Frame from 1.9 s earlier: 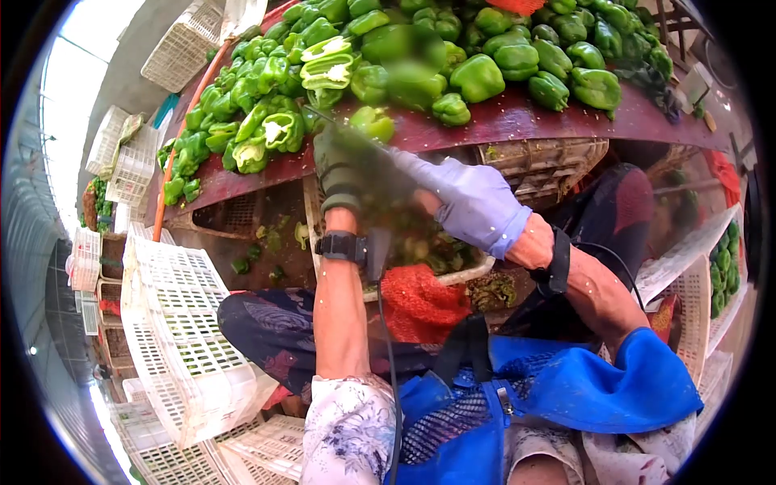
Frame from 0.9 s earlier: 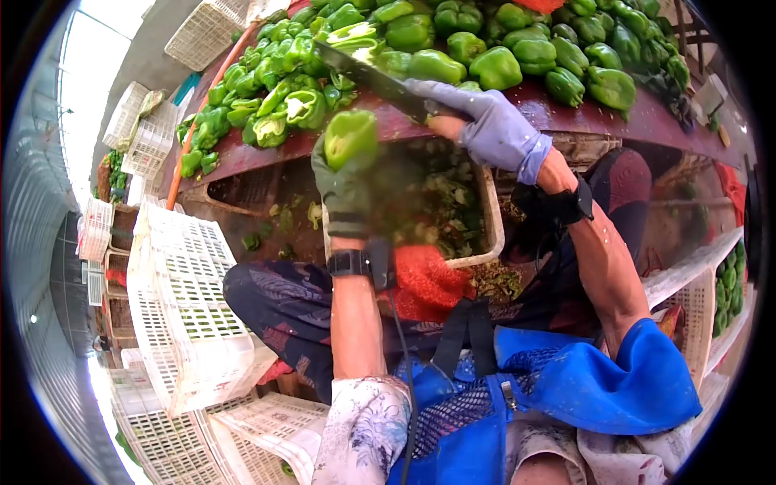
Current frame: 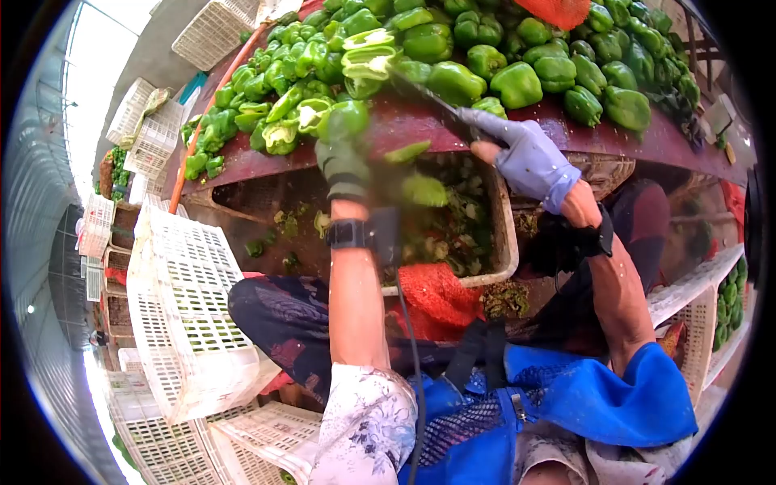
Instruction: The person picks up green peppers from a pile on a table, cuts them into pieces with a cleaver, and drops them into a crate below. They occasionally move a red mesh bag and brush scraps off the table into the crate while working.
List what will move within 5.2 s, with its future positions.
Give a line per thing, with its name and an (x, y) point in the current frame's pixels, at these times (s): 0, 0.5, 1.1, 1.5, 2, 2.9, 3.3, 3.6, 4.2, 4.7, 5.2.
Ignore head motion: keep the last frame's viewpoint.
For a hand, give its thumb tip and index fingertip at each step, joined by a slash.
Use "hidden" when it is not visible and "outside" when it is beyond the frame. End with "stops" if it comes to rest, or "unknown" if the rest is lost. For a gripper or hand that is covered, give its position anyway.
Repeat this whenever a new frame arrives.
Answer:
cleaver with dark blade: (430, 103) (379, 65) (383, 117) (399, 134) (397, 119) (390, 116) (386, 119) (394, 117) (395, 118) (414, 87) (405, 64)
light green pepper: (346, 121) (382, 114) (377, 109) (390, 112) (366, 112) hidden hidden hidden hidden hidden hidden
green pepper: hidden hidden hidden hidden hidden hidden hidden hidden (221, 132) (372, 115) (406, 111)
left hand: (338, 113)/(344, 111) (380, 128)/(386, 126) (383, 122)/(380, 129) (368, 122)/(373, 121) (369, 101)/(345, 103) (253, 133)/(252, 134) (259, 115)/(253, 112) (228, 122)/(226, 127) (228, 133)/(219, 130) (370, 110)/(365, 108) (389, 108)/(402, 117)
right hand: (476, 147)/(463, 111) (433, 124)/(419, 85) (416, 136)/(400, 120) (435, 143)/(408, 121) (442, 166)/(426, 125) (438, 167)/(426, 127) (432, 168)/(421, 129) (434, 156)/(430, 127) (433, 156)/(432, 125) (470, 153)/(457, 103) (461, 142)/(452, 92)

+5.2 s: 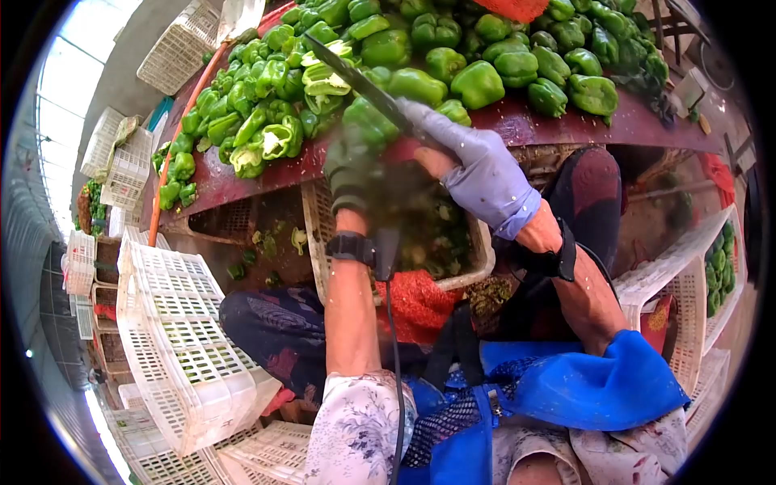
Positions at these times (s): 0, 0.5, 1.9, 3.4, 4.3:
cleaver with dark blade: (358, 82) (381, 119) (412, 96) (483, 58) (411, 130)
green pepper: (416, 87) (416, 87) (416, 87) (435, 97) (335, 157)
left hand: (350, 123)/(364, 130) (340, 140)/(337, 143) (371, 138)/(354, 122) (419, 101)/(424, 76) (311, 169)/(345, 149)
right hand: (422, 155)/(408, 106) (422, 158)/(415, 131) (461, 154)/(452, 112) (507, 131)/(514, 94) (459, 182)/(445, 141)

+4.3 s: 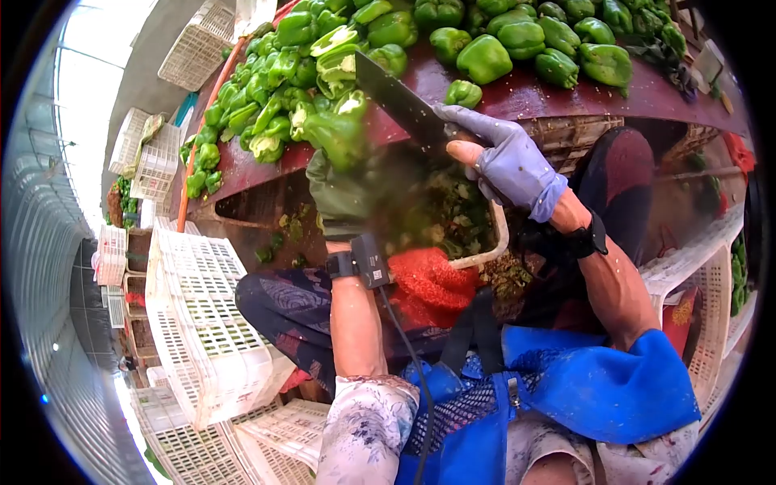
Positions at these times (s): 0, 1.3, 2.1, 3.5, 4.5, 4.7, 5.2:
cleaver with dark blade: (400, 103) (343, 136) (337, 136) (389, 37) (395, 38) (397, 34) (404, 27)
green pepper: (336, 136) (328, 142) (330, 146) (309, 109) hidden hidden hidden
left hand: (317, 149)/(349, 129) (341, 139)/(346, 134) (348, 145)/(347, 135) (388, 59)/(382, 61) (331, 58)/(340, 51) (341, 120)/(357, 113) (385, 227)/(380, 222)
right hand: (452, 151)/(438, 112) (384, 158)/(369, 133) (373, 157)/(356, 134) (424, 84)/(418, 61) (425, 69)/(417, 37) (449, 61)/(442, 26) (481, 65)/(483, 30)

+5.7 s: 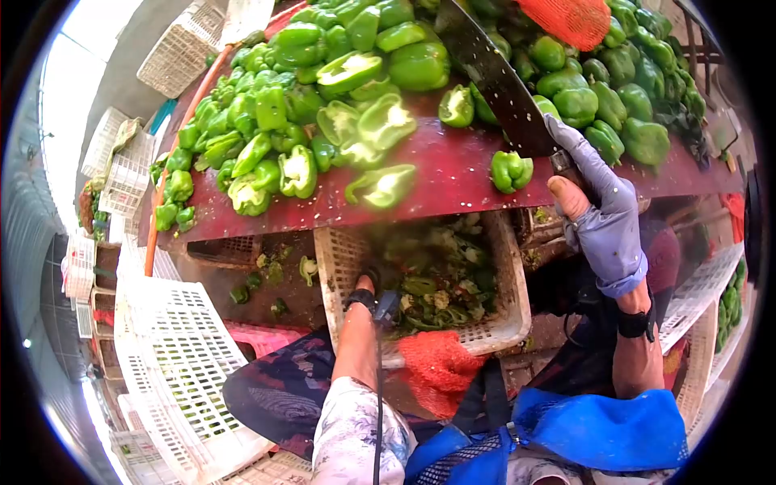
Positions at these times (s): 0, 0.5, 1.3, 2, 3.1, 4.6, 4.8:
cleaver with dark blade: (495, 79) (497, 67) (602, 65) (571, 52) (463, 115) (366, 220) (368, 108)
green pepper: hidden hidden (569, 87) (501, 72) (410, 326) (307, 258) (227, 87)
left hand: (397, 269)/(391, 264) (389, 284)/(382, 277) (436, 78)/(442, 42) (448, 89)/(437, 57) (388, 199)/(324, 152) (314, 191)/(327, 160) (282, 92)/(250, 76)
right hand: (548, 183)/(556, 121) (550, 181)/(556, 120) (627, 174)/(632, 123) (601, 171)/(608, 115) (505, 189)/(495, 130) (452, 269)/(416, 223) (493, 248)/(485, 174)

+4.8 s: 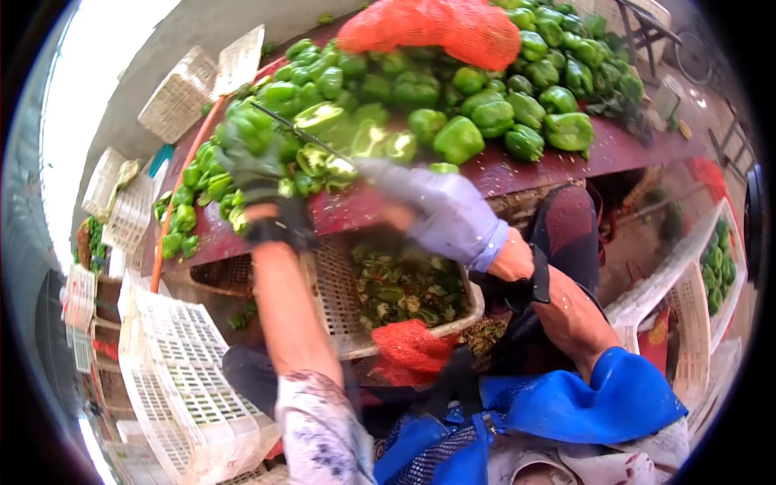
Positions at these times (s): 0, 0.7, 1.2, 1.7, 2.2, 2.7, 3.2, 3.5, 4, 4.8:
cleaver with dark blade: (309, 136) (530, 89) (516, 80) (405, 147) (328, 178) (339, 199) (333, 204) (411, 101) (481, 90) (330, 190)
large green pepper: (458, 139) (494, 111) (487, 116) (324, 205) (338, 195) (333, 199) (300, 193) (250, 103) hidden hidden
round green pepper: (427, 125) (427, 125) (427, 125) (427, 125) (427, 125) (427, 125) (427, 125) (427, 125) (431, 120) (336, 208)
left hand: (270, 135)/(248, 124) (477, 134)/(472, 118) (479, 144)/(463, 123) (309, 185)/(305, 185) (315, 197)/(313, 189) (315, 202)/(314, 197) (302, 187)/(291, 183) (248, 104)/(244, 103) (442, 121)/(418, 106) (353, 214)/(328, 190)
right hand: (391, 206)/(370, 159) (540, 135)/(552, 96) (530, 138)/(541, 95) (443, 208)/(437, 160) (379, 227)/(364, 188) (382, 228)/(367, 196) (388, 245)/(366, 205) (454, 171)/(452, 128) (500, 153)/(508, 116) (380, 231)/(366, 198)

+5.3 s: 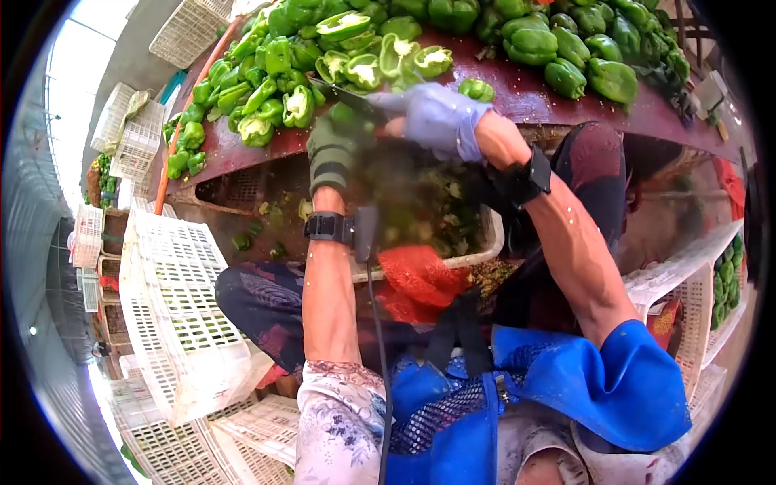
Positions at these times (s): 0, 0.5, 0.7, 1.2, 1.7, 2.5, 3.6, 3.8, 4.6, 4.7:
cleaver with dark blade: (343, 97) (321, 80) (350, 104) (374, 119) (432, 18) outside (461, 17) (447, 24) (489, 1) (477, 6)
round green pepper: (348, 118) (321, 107) (344, 115) (338, 108) (318, 9) hidden hidden hidden hidden hidden
dark green pepper: (453, 12) (453, 12) (453, 12) (453, 12) (453, 12) (459, 8) (447, 22) (444, 21) (420, 31) (412, 29)
left hand: (360, 128)/(334, 115) (344, 109)/(325, 95) (363, 127)/(337, 100) (338, 104)/(345, 96) (309, 10)/(294, 12) (463, 9)/outside (455, 29)/(437, 13) (446, 24)/(429, 13) (411, 32)/(394, 22) (400, 35)/(377, 23)
right hand: (391, 129)/(370, 101) (387, 128)/(363, 95) (385, 131)/(373, 113) (421, 142)/(400, 113) (485, 94)/(472, 49) (529, 56)/(535, 22) (483, 44)/(472, 32) (472, 47)/(460, 27) (515, 55)/(516, 27) (499, 58)/(499, 32)

